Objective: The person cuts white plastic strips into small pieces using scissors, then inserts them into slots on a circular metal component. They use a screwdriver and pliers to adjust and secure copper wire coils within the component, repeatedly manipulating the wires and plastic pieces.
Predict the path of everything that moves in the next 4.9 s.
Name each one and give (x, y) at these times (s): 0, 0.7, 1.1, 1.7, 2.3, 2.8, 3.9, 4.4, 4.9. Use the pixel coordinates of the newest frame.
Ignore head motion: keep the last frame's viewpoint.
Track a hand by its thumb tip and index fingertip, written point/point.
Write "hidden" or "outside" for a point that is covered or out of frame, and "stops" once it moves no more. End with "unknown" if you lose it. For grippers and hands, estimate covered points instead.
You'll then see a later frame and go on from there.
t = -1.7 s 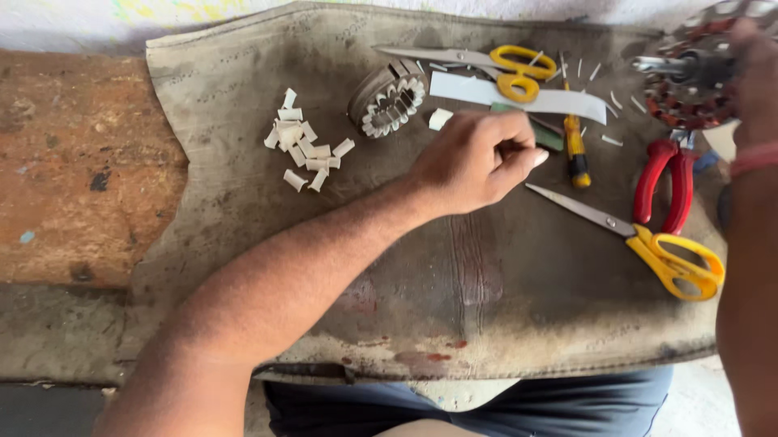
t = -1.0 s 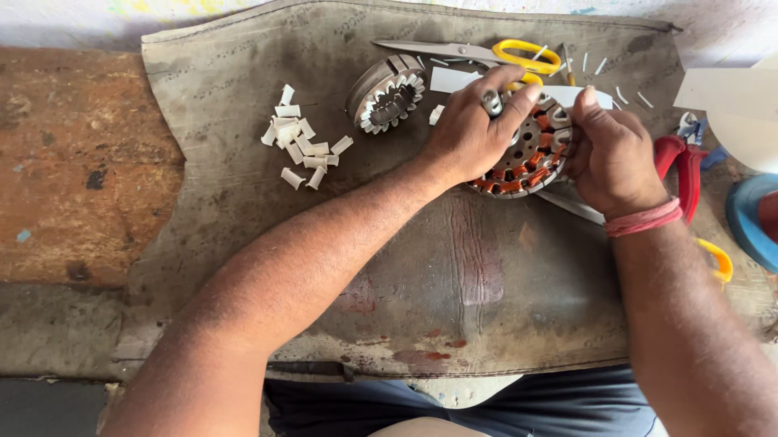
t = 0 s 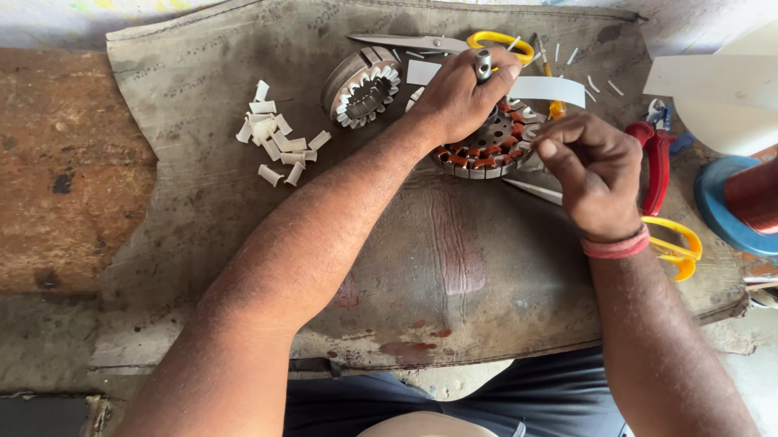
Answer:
left hand: (513, 67)/(514, 74) (519, 68)/(506, 91) (517, 70)/(504, 94) (542, 80)/(513, 92) (528, 100)/(496, 112) (516, 79)/(508, 96) (520, 97)/(486, 101) (501, 75)/(488, 93) (507, 72)/(484, 78)
right hand: (537, 144)/(542, 150) (558, 144)/(556, 146) (616, 151)/(606, 165) (607, 173)/(619, 154) (547, 180)/(564, 145) (502, 148)/(504, 129) (521, 198)/(532, 192) (561, 160)/(555, 174) (582, 69)/(556, 93)

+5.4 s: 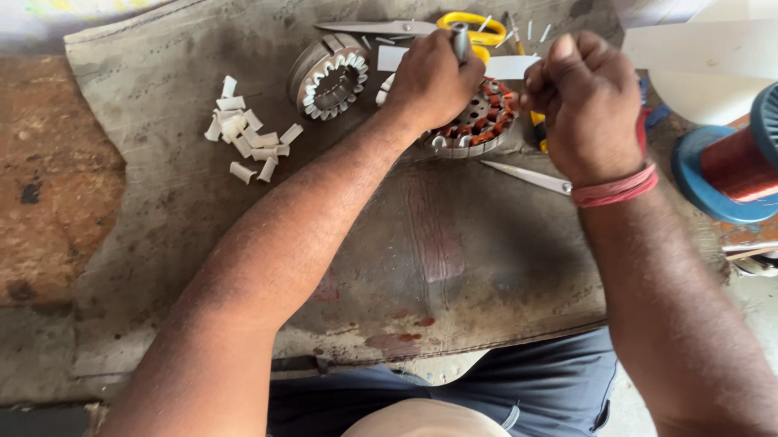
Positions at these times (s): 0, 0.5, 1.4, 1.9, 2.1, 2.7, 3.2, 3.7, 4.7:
round stator with copper coils and steel shaft: (469, 113) (473, 115) (462, 117) (465, 119) (467, 118) (468, 118) (461, 111) (461, 111) (469, 80)
yellow and black screwdriver: (537, 118) (537, 118) (537, 118) (537, 118) (537, 118) (537, 118) (554, 97) (631, 45) (666, 62)
left hand: (477, 61)/(456, 63) (477, 62)/(453, 59) (489, 141)/(478, 135) (473, 141)/(468, 121) (477, 141)/(473, 122) (477, 130)/(471, 141) (464, 80)/(443, 77) (481, 65)/(459, 57) (467, 22)/(456, 43)
right hand: (564, 41)/(549, 66) outside/(551, 27) (473, 166)/(511, 86) (482, 157)/(507, 89) (486, 153)/(507, 92) (482, 159)/(509, 92) (542, 123)/(561, 98) (679, 46)/(701, 19) (593, 70)/(584, 68)

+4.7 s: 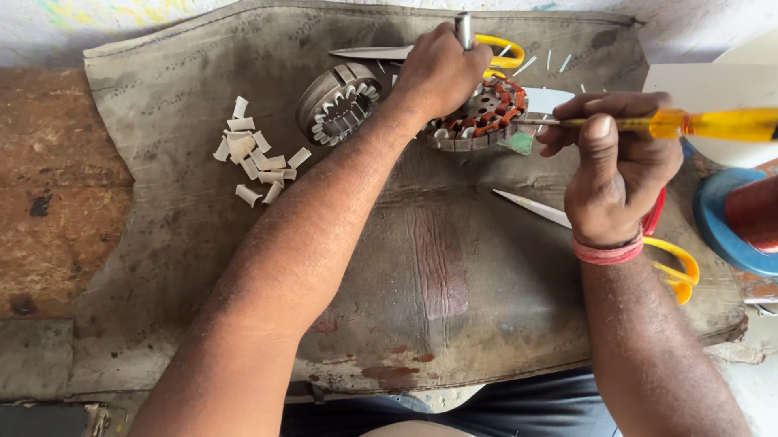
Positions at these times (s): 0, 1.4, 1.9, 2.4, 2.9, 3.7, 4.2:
round stator with copper coils and steel shaft: (478, 109) (475, 117) (471, 107) (468, 107) (467, 107) (466, 96) (457, 102)
yellow and black screwdriver: (675, 124) (641, 138) (551, 237) (513, 253) (476, 238) stops
left hand: (477, 54)/(466, 73) (477, 62)/(461, 62) (474, 52)/(459, 60) (474, 54)/(460, 63) (474, 53)/(458, 53) (469, 39)/(457, 50) (467, 43)/(454, 53)
right hand: (601, 119)/(593, 113) (550, 133)/(562, 140) (497, 183)/(497, 166) (479, 214)/(475, 186) (462, 218)/(452, 174) (464, 202)/(452, 176) (479, 198)/(462, 167)

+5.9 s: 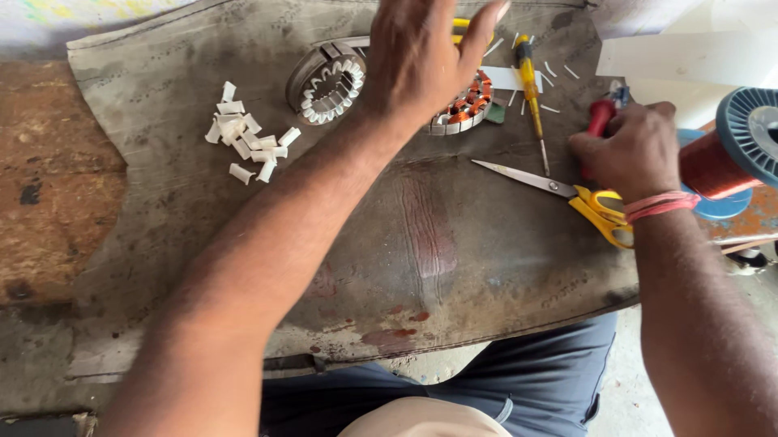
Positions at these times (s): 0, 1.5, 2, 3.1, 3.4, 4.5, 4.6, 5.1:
red-handled pliers: (604, 121) (545, 120) (534, 145) (536, 178) (532, 174) stops
left hand: (495, 18)/outside (472, 121)/(465, 108) (471, 114)/(463, 114) (480, 61)/(464, 61) (481, 61)/(457, 58) (476, 58)/(457, 61) (472, 57)/(457, 67) (468, 56)/(456, 60)
right hand: (578, 140)/(618, 128) (559, 150)/(561, 118) (546, 183)/(563, 167) (537, 188)/(527, 207) (539, 183)/(525, 201) (519, 205)/(534, 203) (520, 205)/(533, 197) (524, 204)/(548, 191)

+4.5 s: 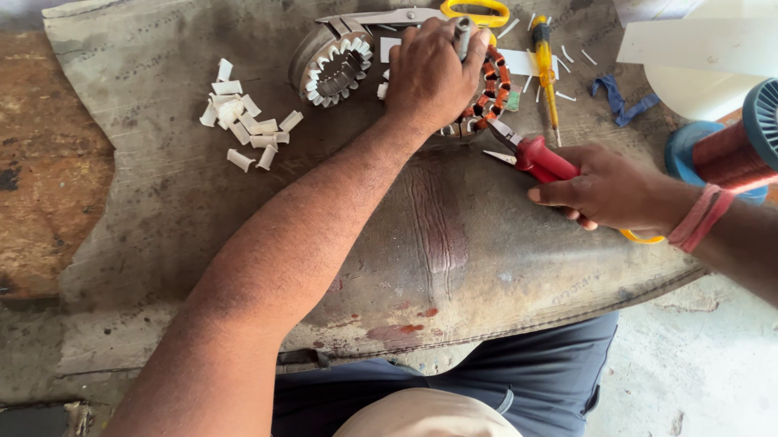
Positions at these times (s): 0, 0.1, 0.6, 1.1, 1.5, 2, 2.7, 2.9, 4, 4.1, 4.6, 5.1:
red-handled pliers: (540, 160) (539, 160) (535, 163) (547, 157) (533, 147) (534, 152) (602, 106) (599, 91) (604, 121) stops
left hand: (484, 38)/(462, 42) (480, 38)/(461, 48) (475, 37)/(461, 41) (475, 37)/(459, 41) (486, 47)/(463, 29) (484, 45)/(465, 26) (472, 33)/(463, 42) (484, 32)/(459, 27) (484, 31)/(456, 35) (487, 28)/(457, 29) (466, 49)/(445, 49) (472, 105)/(461, 109)
right hand: (527, 197)/(541, 195) (527, 197)/(540, 188) (531, 196)/(555, 181) (535, 176)/(552, 198) (522, 172)/(540, 176) (518, 187)/(534, 189) (609, 122)/(590, 123) (599, 88)/(629, 61) (497, 98)/(503, 94) (506, 91)/(520, 72) (468, 120)/(497, 48) (470, 118)/(499, 51)

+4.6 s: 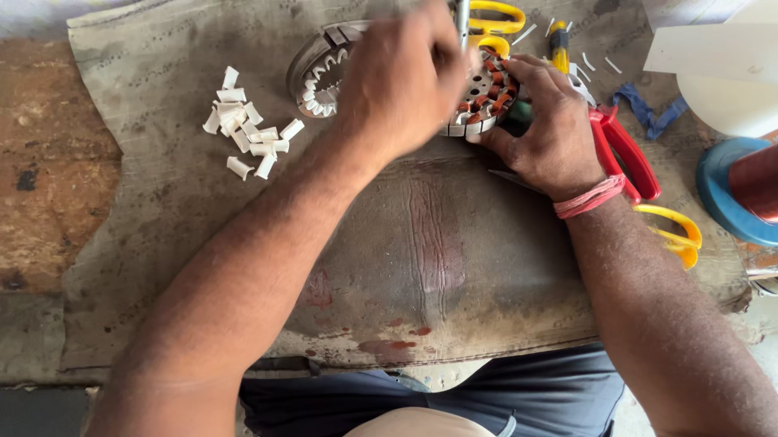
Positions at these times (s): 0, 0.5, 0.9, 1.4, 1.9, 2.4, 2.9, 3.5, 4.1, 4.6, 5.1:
left hand: (473, 58)/(451, 58) (480, 117)/(469, 121) (478, 111)/(475, 107) (473, 116)/(470, 85) (474, 122)/(476, 97) (472, 90)/(467, 95) (479, 112)/(475, 86) (472, 88)/(468, 87) (505, 112)/(474, 111) (531, 42)/(516, 63) (450, 212)/(449, 177)
right hand: (477, 132)/(509, 57) (480, 130)/(511, 60) (481, 129)/(511, 64) (482, 127)/(509, 65) (487, 122)/(511, 65) (484, 128)/(516, 60) (487, 120)/(513, 62) (480, 127)/(515, 61) (481, 126)/(514, 64) (479, 125)/(512, 67) (498, 127)/(516, 64)

